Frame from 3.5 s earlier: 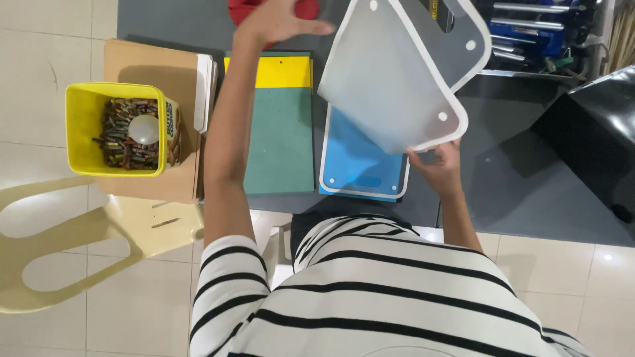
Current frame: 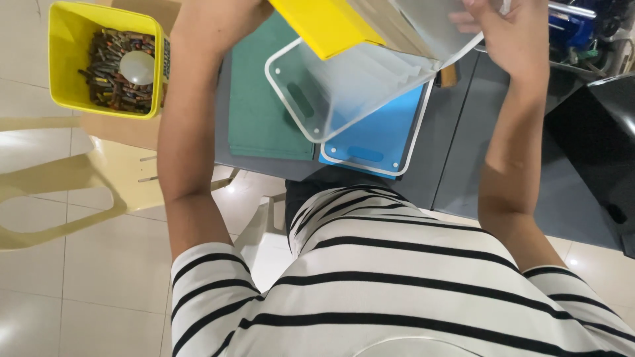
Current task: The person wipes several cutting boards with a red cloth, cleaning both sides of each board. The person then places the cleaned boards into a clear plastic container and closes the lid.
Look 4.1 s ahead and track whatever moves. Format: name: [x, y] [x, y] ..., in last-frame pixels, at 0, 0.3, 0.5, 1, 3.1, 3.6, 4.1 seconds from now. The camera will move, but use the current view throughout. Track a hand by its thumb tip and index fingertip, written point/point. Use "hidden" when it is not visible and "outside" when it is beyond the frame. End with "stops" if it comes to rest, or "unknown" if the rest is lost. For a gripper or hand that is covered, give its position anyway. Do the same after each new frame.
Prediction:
clear accordion file with white trim: [382, 64] [362, 83] [375, 77] [390, 84] [438, 64] [414, 58] [412, 56]
green folder with yellow strip: hidden [382, 59] [375, 66] [413, 67] [416, 53] [357, 59] [385, 49]
green folder with yellow strip: [266, 99] [266, 99] [266, 99] [281, 75] hidden hidden [340, 50]
right hand: outside/[471, 2] [435, 23]/[435, 12] [432, 37]/outside [506, 54]/[480, 39] [469, 47]/[468, 35] [489, 29]/[495, 31] [484, 31]/[489, 34]

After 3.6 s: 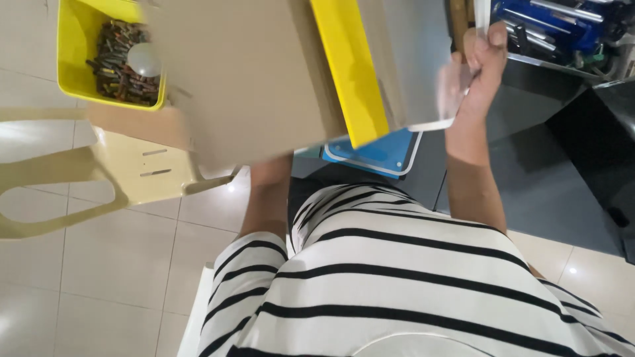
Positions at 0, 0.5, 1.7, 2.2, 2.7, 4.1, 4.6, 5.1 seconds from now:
clear accordion file with white trim: [412, 69] [410, 68] [425, 89] [387, 64] [357, 51] [393, 53] [399, 62] [365, 44]
green folder with yellow strip: [357, 69] [384, 61] [411, 79] [484, 80] [458, 75] [477, 78] [460, 78] [461, 73]
green folder with yellow strip: hidden [341, 61] [392, 64] [471, 53] [445, 37] [472, 40] [476, 48] [489, 49]
green folder with yellow strip: [266, 120] [266, 120] [279, 72] [308, 31] [267, 19] [188, 32] [430, 34] [452, 32]
right hand: [482, 44]/[488, 45] [478, 46]/[482, 48] [500, 80]/[487, 64] [493, 71]/[497, 52] [459, 46]/[458, 33] [491, 41]/[489, 31] [472, 34]/[471, 25] [479, 26]/[479, 18]

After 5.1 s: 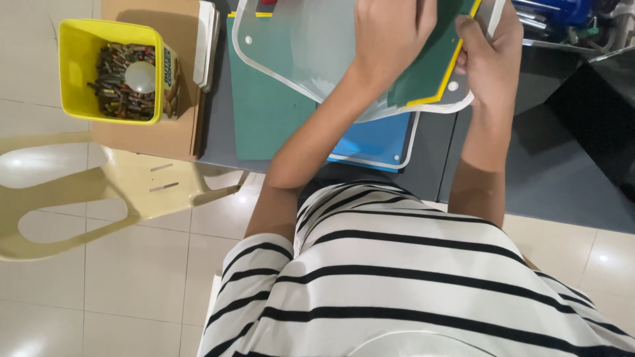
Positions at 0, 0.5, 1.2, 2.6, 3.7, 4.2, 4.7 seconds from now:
clear accordion file with white trim: [347, 50] [357, 48] [422, 62] [421, 70] [369, 42] [393, 47] [444, 52]
green folder with yellow strip: [449, 71] [450, 84] [472, 122] [458, 120] [451, 110] [493, 52] [467, 116]
green folder with yellow strip: [435, 69] [430, 88] hidden hidden hidden [473, 48] hidden
green folder with yellow strip: [406, 46] [436, 36] [475, 58] [467, 64] [459, 84] [459, 65] hidden
green folder with yellow strip: [270, 104] [270, 104] [275, 90] [170, 99] [501, 7] [426, 37] [475, 43]
right hand: [463, 22]/[461, 14] [474, 26]/[465, 20] [511, 57]/[523, 21] [497, 54]/[513, 10] [485, 37]/[500, 11] [520, 27]/outside [530, 33]/[517, 17]

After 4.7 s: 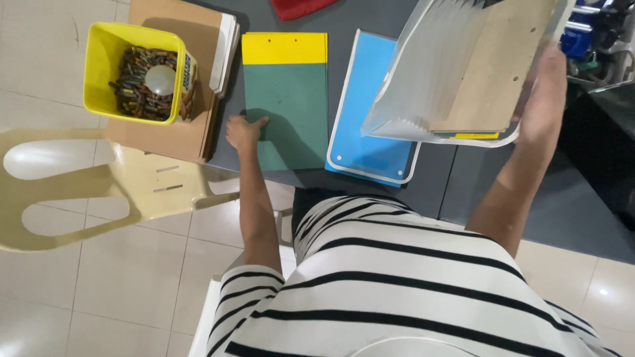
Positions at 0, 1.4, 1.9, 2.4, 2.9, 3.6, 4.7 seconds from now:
clear accordion file with white trim: [456, 74] [431, 75] [432, 72] [436, 79] [434, 79] [438, 81] [432, 79]
green folder with yellow strip: [476, 136] [460, 135] [458, 126] [460, 130] [458, 129] [459, 136] [455, 136]
green folder with yellow strip: [491, 69] [471, 75] [470, 75] [472, 76] [470, 76] [475, 75] [473, 79]
green folder with yellow strip: [286, 101] [416, 33] [408, 45] [429, 66] [417, 65] stops
green folder with yellow strip: hidden [304, 98] [304, 98] [304, 98] [293, 99] [238, 66] [409, 39]
left hand: [266, 120]/[240, 118] [408, 25]/outside [399, 40]/[392, 15] [327, 108]/[323, 102] [280, 117]/[252, 116] [301, 102]/[244, 88] [389, 43]/[385, 13]
right hand: [540, 62]/[528, 46] [495, 71]/[515, 37] [501, 66]/[521, 33] [502, 68]/[524, 36] [500, 70]/[518, 41] [500, 74]/[521, 42] [495, 72]/[519, 43]

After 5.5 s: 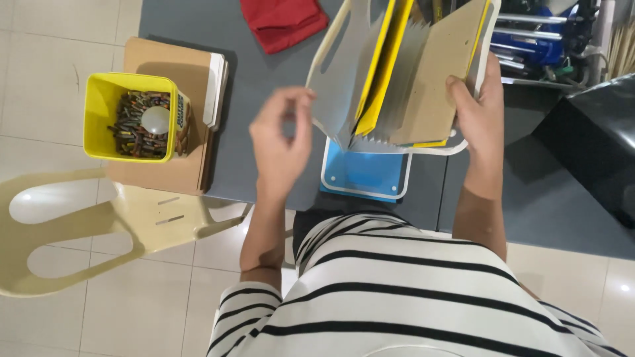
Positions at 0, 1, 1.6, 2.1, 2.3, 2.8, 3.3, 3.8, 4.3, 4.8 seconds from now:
clear accordion file with white trim: [399, 79] [389, 71] [368, 121] [396, 85] [386, 103] [374, 123] [374, 130] [372, 137] [375, 113] [372, 115]
accordion file with blue folders: [365, 169] [365, 169] [365, 169] [365, 169] [365, 169] [367, 157] [368, 147] [369, 140] [384, 64] [376, 73]
left hand: [312, 99]/[312, 92] [382, 111]/[364, 70] [333, 56]/[320, 47] [351, 114]/[352, 97] [342, 150]/[346, 146] [327, 189]/[342, 173] [331, 126]/[305, 115] [350, 117]/[332, 123] [340, 127]/[319, 104] [337, 131]/[314, 109]
right hand: [453, 80]/[470, 46] [418, 81]/[415, 47] [398, 137]/[398, 137] [421, 81]/[430, 65] [422, 90]/[424, 80] [412, 132]/[412, 106] [428, 128]/[422, 130] [403, 127]/[414, 132] [409, 128]/[426, 104] [404, 122]/[417, 101]

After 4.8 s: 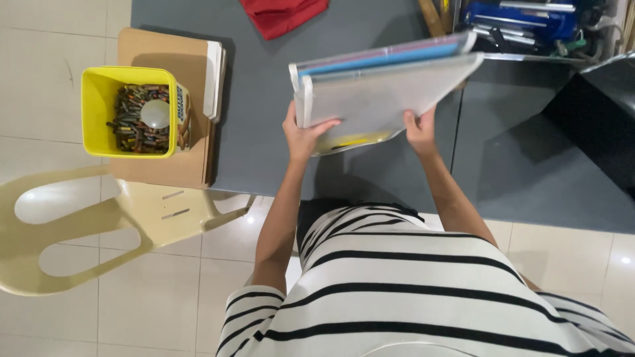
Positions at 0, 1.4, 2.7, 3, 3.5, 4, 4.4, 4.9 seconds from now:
clear accordion file with white trim: [372, 104] [335, 108] outside outside outside outside outside hidden
accordion file with blue folders: [377, 60] hidden [252, 10] [267, 12] outside outside outside hidden
red cloth: [284, 16] [284, 16] [284, 2] [293, 0] [302, 64] [308, 81] [314, 85] [320, 114]
left hand: [337, 121]/[313, 98] [313, 150]/[297, 153] [219, 4]/[215, 27] [234, 3]/[225, 20] outside/[237, 23] outside/[232, 7] [324, 178]/[331, 135] [305, 140]/[300, 138]
right hand: [405, 110]/[418, 88] [378, 113]/[384, 119] [313, 84]/[319, 47] [308, 61]/[301, 33] [325, 124]/[316, 106] [333, 154]/[328, 128] [341, 156]/[341, 143] [350, 143]/[350, 132]

